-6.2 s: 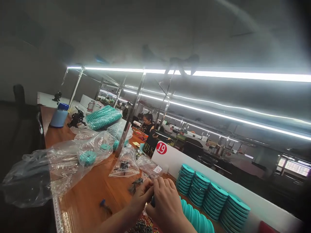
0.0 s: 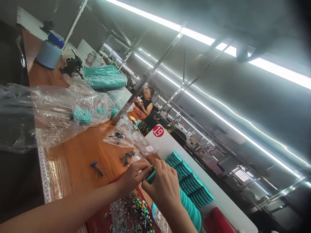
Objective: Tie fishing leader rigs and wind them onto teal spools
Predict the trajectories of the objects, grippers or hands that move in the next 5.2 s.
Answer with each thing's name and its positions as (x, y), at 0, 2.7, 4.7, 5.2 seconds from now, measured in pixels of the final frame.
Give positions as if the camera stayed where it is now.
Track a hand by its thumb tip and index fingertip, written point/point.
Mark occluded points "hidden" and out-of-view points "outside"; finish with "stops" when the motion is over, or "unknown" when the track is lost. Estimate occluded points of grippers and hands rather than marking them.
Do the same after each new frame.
long row of teal spools: (181, 201) (160, 191) (172, 199) (156, 177)
left hand: (153, 168)/(156, 172) (153, 174)/(153, 172) (143, 164)/(144, 171) (138, 174)/(136, 179)
right hand: (149, 177)/(153, 164) outside (183, 194)/(183, 189) (145, 180)/(156, 161)

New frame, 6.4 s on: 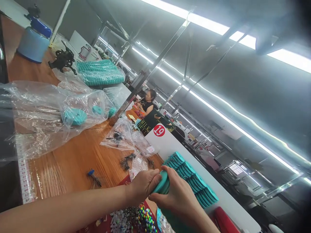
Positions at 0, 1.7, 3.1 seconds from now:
right hand: (155, 194)/(161, 168) outside outside

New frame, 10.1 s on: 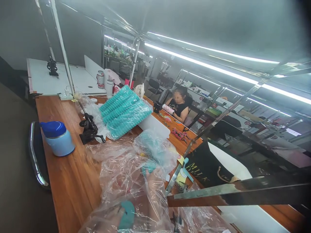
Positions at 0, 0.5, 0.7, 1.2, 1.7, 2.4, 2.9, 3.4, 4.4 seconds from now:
short stack of teal spools: (126, 214) (122, 212) (119, 211) (142, 211) (144, 228) outside outside outside outside
short stack of teal spools: (149, 168) (127, 178) (117, 162) (115, 201) (123, 201) (119, 220) (116, 232) outside outside

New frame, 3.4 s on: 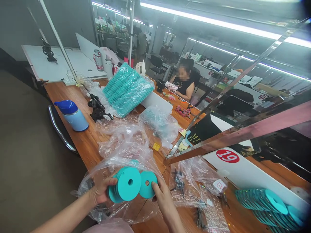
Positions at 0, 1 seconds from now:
short stack of teal spools: (148, 184) (140, 190)
left hand: (117, 179)/(129, 170) (131, 196)/(136, 170)
right hand: (154, 180)/(149, 175) (137, 206)/(146, 173)

